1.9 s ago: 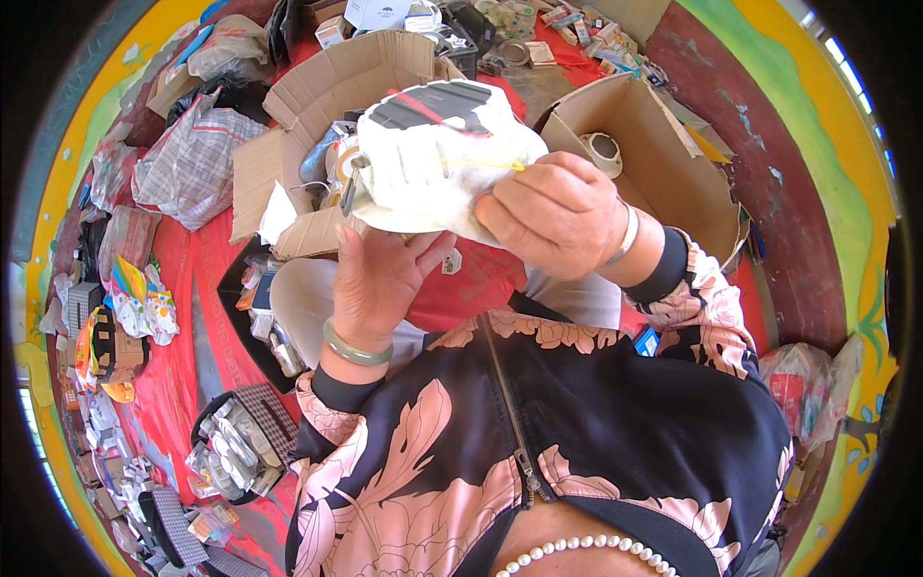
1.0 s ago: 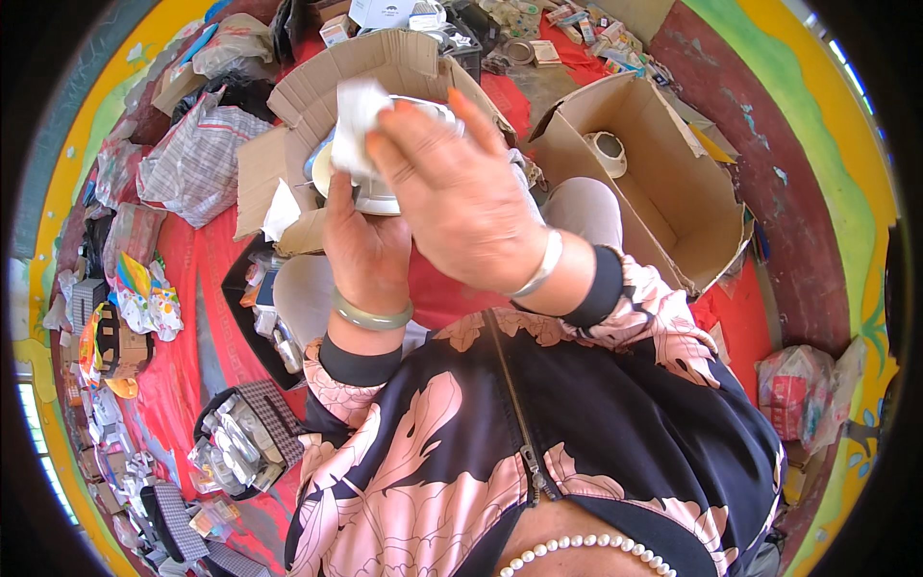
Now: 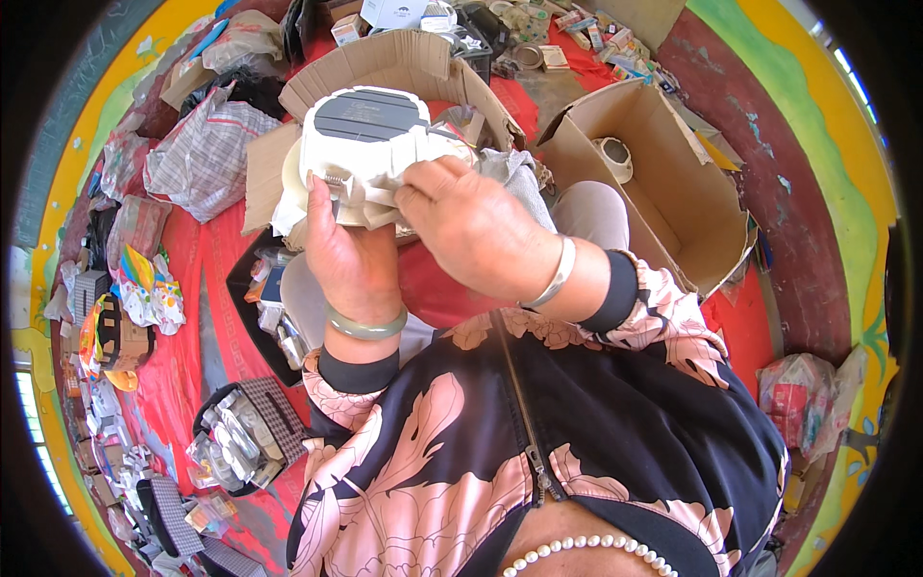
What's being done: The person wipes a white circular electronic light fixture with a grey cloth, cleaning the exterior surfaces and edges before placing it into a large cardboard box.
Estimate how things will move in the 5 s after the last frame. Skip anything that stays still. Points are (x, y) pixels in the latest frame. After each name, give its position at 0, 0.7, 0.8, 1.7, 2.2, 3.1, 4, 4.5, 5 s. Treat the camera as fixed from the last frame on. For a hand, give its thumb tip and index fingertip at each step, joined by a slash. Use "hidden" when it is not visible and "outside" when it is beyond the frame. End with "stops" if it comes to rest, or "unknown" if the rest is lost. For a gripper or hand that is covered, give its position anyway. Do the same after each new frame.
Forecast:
white round light fixture with grey back: (365, 151) (368, 142) (361, 140) (377, 145) (385, 142) (388, 162) (366, 170) (371, 188) (411, 222)
small grey-white wiping cloth: (404, 166) (385, 159) (392, 130) (438, 152) (409, 129) (443, 136) (408, 149) (417, 171) (472, 183)
left hand: (309, 179)/(337, 139) (328, 171)/(346, 136) (324, 170)/(344, 133) (320, 170)/(338, 134) (333, 177)/(352, 141) (308, 189)/(336, 151) (293, 223)/(322, 176) (295, 257)/(318, 201) (349, 289)/(357, 221)
right hand: (432, 229)/(417, 203) (410, 182)/(411, 183) (428, 148)/(427, 150) (454, 208)/(439, 189) (471, 152)/(455, 133) (482, 165)/(461, 163) (469, 196)/(429, 165) (486, 208)/(450, 183) (473, 178)/(461, 153)

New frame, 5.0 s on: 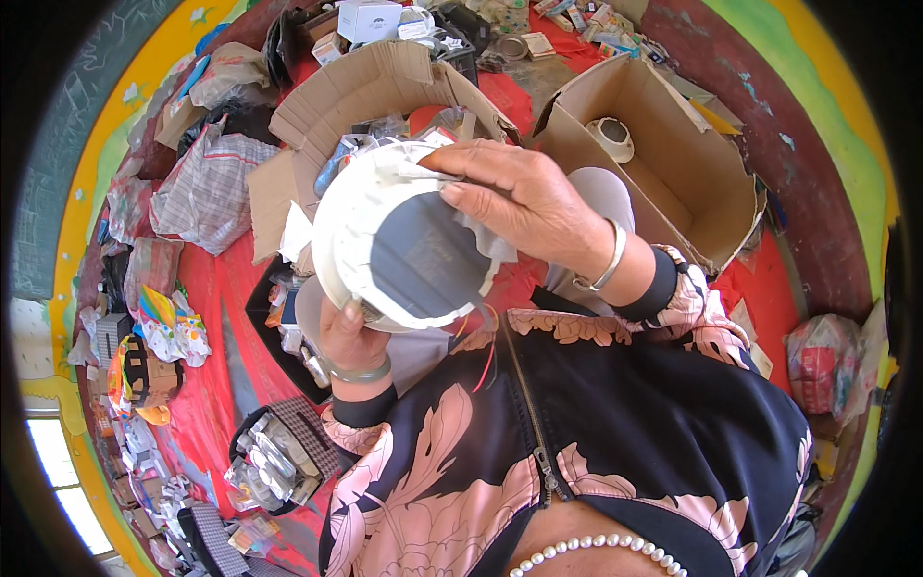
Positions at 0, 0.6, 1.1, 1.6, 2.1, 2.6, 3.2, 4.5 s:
white round light fixture with grey back: (404, 238) (431, 244) (445, 247) (438, 242) (427, 234) (412, 230) (394, 221) (421, 227)
small grey-white wiping cloth: (450, 195) (380, 168) (396, 186) (399, 180) (485, 158) (439, 166) (386, 247) (379, 161)
left hand: (351, 311)/(353, 243) (367, 289)/(379, 241) (400, 276)/(407, 239) (398, 271)/(405, 235) (383, 278)/(387, 237) (372, 294)/(370, 240) (342, 265)/(354, 228) (377, 251)/(381, 215)
right hand: (450, 190)/(436, 166) (441, 168)/(417, 176) (446, 202)/(424, 194) (440, 201)/(422, 193) (486, 124)/(474, 130) (452, 135)/(421, 100) (460, 294)/(403, 251) (435, 229)/(400, 182)

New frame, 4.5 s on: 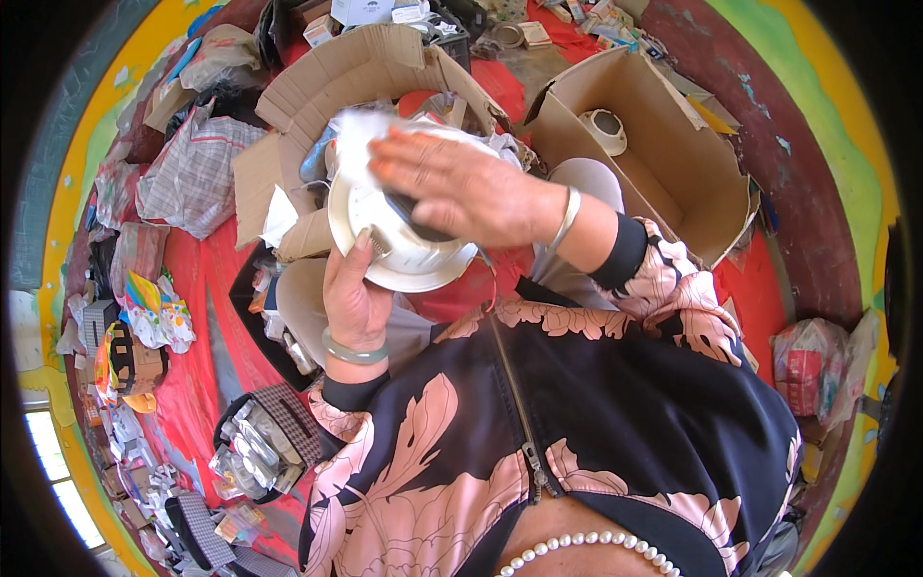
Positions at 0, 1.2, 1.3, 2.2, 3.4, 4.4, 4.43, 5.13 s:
white round light fixture with grey back: (404, 213) (412, 222) (415, 212) (404, 209) (465, 150) (475, 137) (483, 133) (461, 162)
small grey-white wiping cloth: (361, 144) (351, 200) (361, 161) (389, 131) (542, 146) (576, 136) (585, 135) (565, 139)
left hand: (357, 237)/(363, 201) (378, 235)/(387, 200) (375, 229)/(384, 196) (344, 231)/(358, 197) (273, 523)/(340, 517) (367, 394)/(426, 378) (353, 339)/(417, 343) (329, 201)/(414, 147)
right hand: (417, 216)/(382, 166) (404, 217)/(377, 199) (408, 186)/(383, 165) (438, 170)/(399, 142) (540, 174)/(541, 162) (556, 160)/(579, 139) (559, 157)/(584, 137) (549, 170)/(566, 153)

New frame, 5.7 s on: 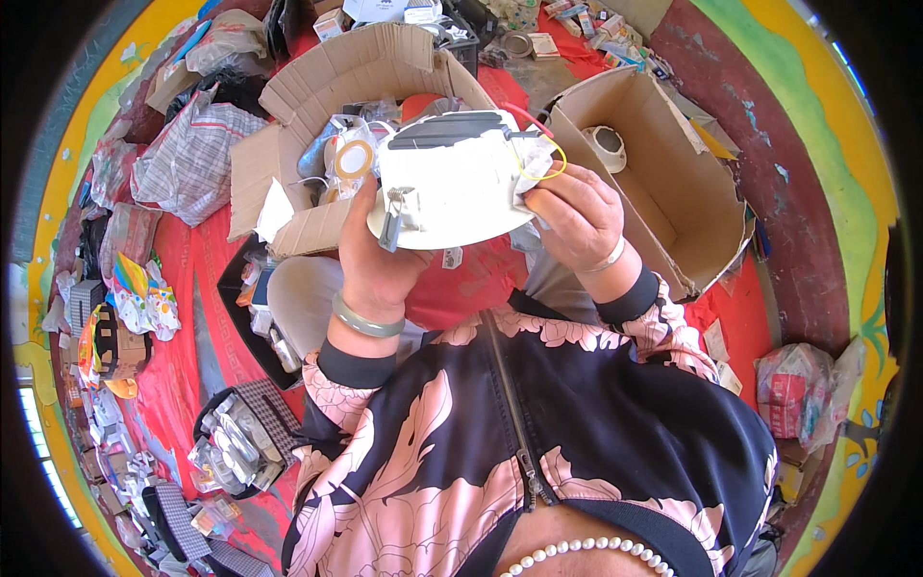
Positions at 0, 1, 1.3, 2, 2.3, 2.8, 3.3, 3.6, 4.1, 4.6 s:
white round light fixture with grey back: (454, 176) (381, 157) (397, 166) (383, 164) (381, 166) (374, 170) (386, 170) (387, 162) (400, 179) (416, 171)
small grey-white wiping cloth: (531, 166) (441, 247) (513, 202) (445, 152) (517, 116) (457, 175) (468, 111) (436, 224) (420, 165) (407, 165)
left hand: (357, 178)/(412, 154) (320, 208)/(350, 167) (330, 211)/(356, 178) (319, 211)/(345, 173) (314, 221)/(338, 184) (308, 227)/(331, 186) (313, 230)/(341, 182) (319, 223)/(346, 179) (380, 233)/(394, 197) (378, 209)/(401, 179)
right hand: (534, 201)/(532, 188) (450, 215)/(434, 194) (520, 156)/(505, 141) (465, 205)/(440, 175) (539, 129)/(521, 103) (483, 176)/(472, 165) (476, 151)/(470, 125) (459, 215)/(448, 200) (452, 152)/(435, 133) (416, 245)/(394, 219)

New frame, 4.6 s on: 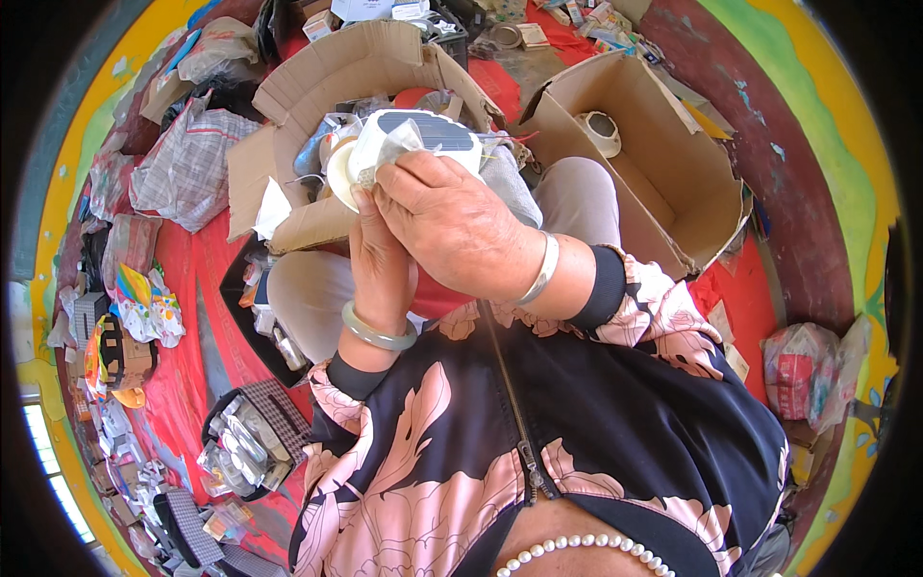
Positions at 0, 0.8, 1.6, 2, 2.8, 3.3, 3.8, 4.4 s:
white round light fixture with grey back: (404, 156) (429, 212) (437, 191) (417, 182) (389, 190) (402, 185) (370, 161) (356, 151)
small grey-white wiping cloth: (392, 149) (381, 187) (430, 135) (391, 97) (414, 58) (386, 148) (408, 186) (389, 215)
left hand: (367, 194)/(390, 165) (414, 206)/(419, 191) (377, 211)/(398, 189) (340, 214)/(368, 184) (311, 236)/(341, 199) (335, 204)/(353, 177) (330, 186)/(351, 161) (320, 184)/(341, 157)
right hand: (406, 226)/(383, 201) (405, 173)/(382, 167) (454, 116)/(430, 120) (425, 81)/(405, 68) (433, 48)/(397, 35) (402, 143)/(395, 133) (415, 164)/(398, 157) (411, 202)/(406, 195)

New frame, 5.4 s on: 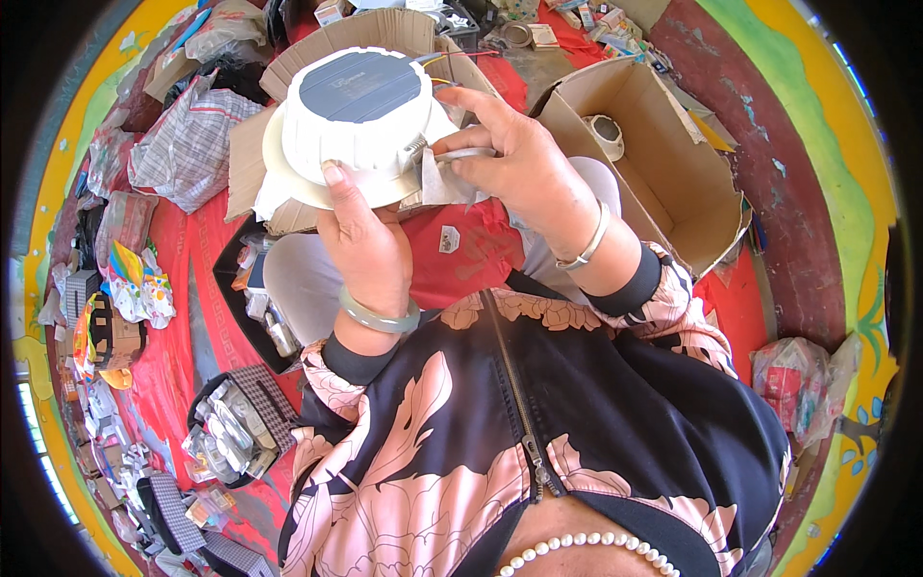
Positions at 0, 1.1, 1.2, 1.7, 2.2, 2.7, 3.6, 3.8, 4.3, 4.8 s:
white round light fixture with grey back: (353, 127) (362, 120) (349, 119) (337, 121) (340, 116) (307, 127) (367, 136) (383, 143) (373, 142) (388, 147)
small grey-white wiping cloth: (447, 173) (490, 145) (476, 152) (423, 151) (411, 185) (477, 117) (452, 106) (432, 119) (476, 141) (501, 66)
left hand: (321, 171)/(357, 140) (326, 164)/(349, 133) (319, 162)/(344, 133) (314, 166)/(347, 141) (305, 174)/(330, 153) (253, 200)/(265, 158) (302, 199)/(334, 158) (313, 199)/(343, 161) (304, 196)/(331, 161) (317, 210)/(347, 167)
right hand: (461, 164)/(446, 100) (522, 137)/(501, 72) (507, 149)/(486, 114) (415, 217)/(390, 186) (439, 175)/(417, 164) (520, 119)/(502, 97) (463, 155)/(444, 133) (466, 151)/(450, 130) (487, 149)/(471, 138) (501, 136)/(493, 130)

